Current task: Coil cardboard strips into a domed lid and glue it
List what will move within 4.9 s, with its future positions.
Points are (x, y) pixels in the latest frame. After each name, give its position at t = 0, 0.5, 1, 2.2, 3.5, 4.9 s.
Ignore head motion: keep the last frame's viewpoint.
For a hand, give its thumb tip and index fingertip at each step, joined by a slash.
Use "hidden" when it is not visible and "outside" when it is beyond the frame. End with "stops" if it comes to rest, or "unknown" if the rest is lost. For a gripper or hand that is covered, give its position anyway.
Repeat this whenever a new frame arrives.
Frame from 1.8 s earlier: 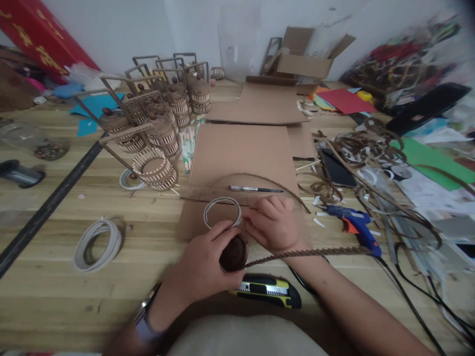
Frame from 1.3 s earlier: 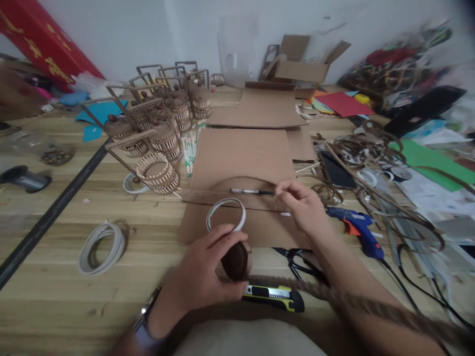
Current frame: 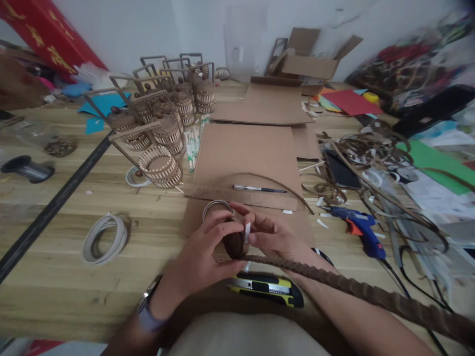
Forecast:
short piece of white double-sided tape: (247, 232) (248, 233) (246, 233) (247, 238) (252, 245) (248, 238)
left hand: (243, 260)/(244, 231) (243, 260)/(244, 229) (238, 253)/(242, 218) (241, 258)/(249, 230) (243, 257)/(253, 232) (237, 248)/(247, 226)
right hand: (247, 241)/(248, 230) (246, 234)/(248, 231) (245, 233)/(245, 227) (244, 256)/(243, 216) (252, 228)/(257, 237) (253, 237)/(246, 241)

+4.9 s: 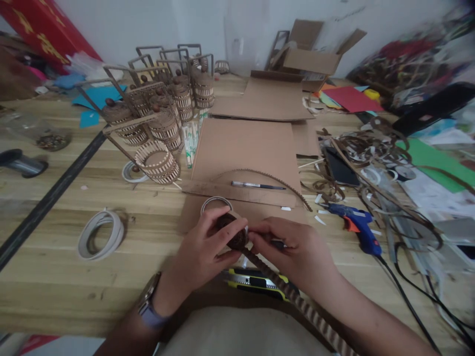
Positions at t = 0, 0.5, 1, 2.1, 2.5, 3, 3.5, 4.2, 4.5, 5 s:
coiled corrugated cardboard strip: (235, 233) (234, 234) (235, 233) (236, 233) (238, 236) (240, 239) (239, 238) (238, 235) (237, 233) (247, 246)
short piece of white double-sided tape: (246, 234) (247, 238) (247, 238) (249, 235) (255, 227) (351, 204) (335, 201) (328, 260) stops
left hand: (235, 244)/(246, 222) (235, 246)/(247, 222) (236, 245)/(246, 222) (237, 241)/(247, 220) (235, 244)/(243, 213) (236, 245)/(244, 218) (234, 246)/(243, 217) (233, 246)/(242, 215) (235, 248)/(240, 214) (242, 253)/(253, 225)
right hand: (252, 233)/(244, 238) (252, 231)/(244, 238) (254, 230)/(247, 239) (257, 231)/(255, 241) (264, 224)/(264, 234) (352, 209)/(353, 207) (340, 201)/(331, 199) (321, 209)/(317, 204) (281, 276)/(279, 269) (270, 246)/(273, 248)

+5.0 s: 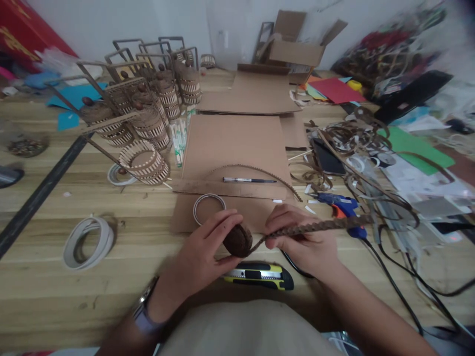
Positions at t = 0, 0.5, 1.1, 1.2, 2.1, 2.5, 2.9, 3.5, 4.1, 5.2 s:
coiled corrugated cardboard strip: (238, 240) (242, 245) (227, 220) (224, 222) (226, 226) (219, 223) (227, 230) (222, 218) (222, 219) (204, 224)
thin white tape roll: (209, 209) (209, 209) (209, 209) (209, 209) (209, 209) (209, 209) (209, 209) (209, 209) (209, 209) (211, 199)
left hand: (235, 248)/(244, 220) (239, 252)/(249, 223) (236, 238)/(217, 194) (235, 235)/(215, 194) (229, 237)/(227, 196) (224, 227)/(220, 202) (224, 230)/(235, 213) (233, 229)/(216, 192) (214, 226)/(231, 209) (208, 236)/(210, 202)
right hand: (260, 238)/(263, 240) (246, 232)/(250, 236) (238, 217)/(244, 231) (236, 217)/(241, 233) (233, 217)/(243, 229) (227, 221)/(237, 233) (238, 219)/(248, 229) (232, 218)/(238, 227) (230, 225)/(240, 235) (214, 228)/(212, 224)

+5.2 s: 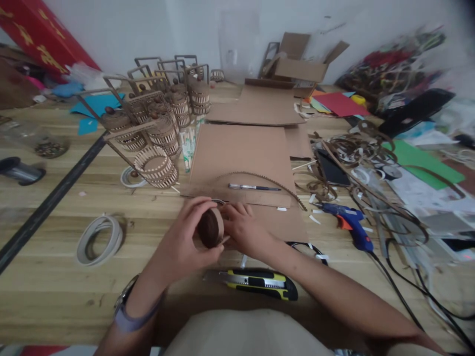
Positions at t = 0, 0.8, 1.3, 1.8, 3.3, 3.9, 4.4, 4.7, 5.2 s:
coiled corrugated cardboard strip: (211, 227) (229, 257) (227, 243) (234, 248) (228, 230) (229, 231) stops
thin white tape roll: (217, 204) (230, 211) (220, 203) (224, 207) (217, 203) stops
short piece of white double-sided tape: hidden hidden (237, 205) (245, 210) (244, 233) (242, 234) stops
left hand: (214, 240)/(217, 207) (229, 276)/(243, 233) (227, 256)/(237, 221) (235, 262)/(242, 222) (233, 244)/(231, 209) (235, 246)/(233, 209) (236, 248)/(235, 210) (235, 250)/(234, 210) (238, 252)/(235, 210)
right hand: (219, 233)/(217, 229) (249, 216)/(245, 202) (257, 208)/(247, 205) (246, 217)/(235, 217) (247, 230)/(245, 228) (243, 232)/(242, 229) (242, 235)/(242, 230) stops

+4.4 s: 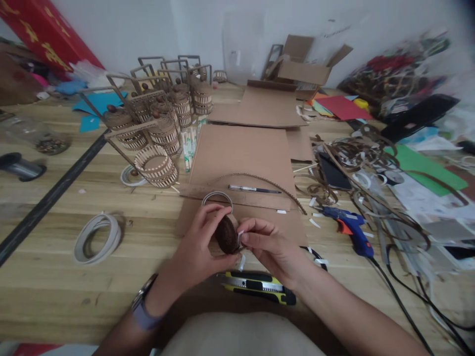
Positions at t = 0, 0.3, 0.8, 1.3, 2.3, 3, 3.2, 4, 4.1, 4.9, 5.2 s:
coiled corrugated cardboard strip: (227, 234) (228, 235) (228, 235) (228, 238) (227, 241) (229, 245) (229, 239) (224, 228) (225, 228) (227, 231) (228, 232)
short piece of white double-sided tape: (240, 238) (240, 238) (240, 238) (239, 239) (237, 238) (238, 245) (239, 239) (235, 224) stops
left hand: (234, 250)/(234, 211) (233, 251)/(233, 211) (236, 254)/(234, 212) (238, 259)/(236, 214) (237, 261)/(235, 217) (230, 264)/(236, 218) (232, 257)/(235, 215) (224, 238)/(223, 205) (224, 237)/(224, 205) (226, 239)/(225, 209) (227, 241)/(225, 209)
right hand: (240, 237)/(241, 232) (242, 237)/(240, 232) (241, 239)/(241, 232) (239, 239)/(239, 233) (238, 244)/(238, 217) (234, 263)/(230, 229) (251, 244)/(242, 231) (243, 234)/(238, 241) stops

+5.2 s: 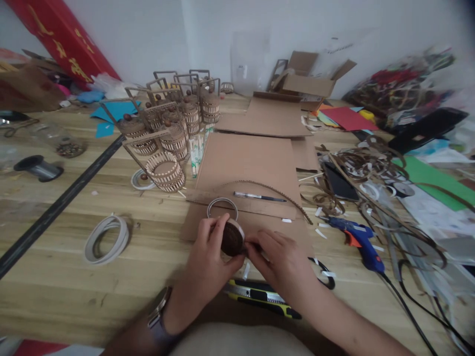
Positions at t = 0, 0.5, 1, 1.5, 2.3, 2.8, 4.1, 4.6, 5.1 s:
left hand: (232, 248)/(231, 216) (231, 250)/(232, 217) (232, 252)/(233, 218) (232, 250)/(231, 217) (232, 250)/(230, 217) (230, 249)/(230, 218) (244, 262)/(238, 227) (245, 263)/(239, 229) (246, 267)/(241, 235)

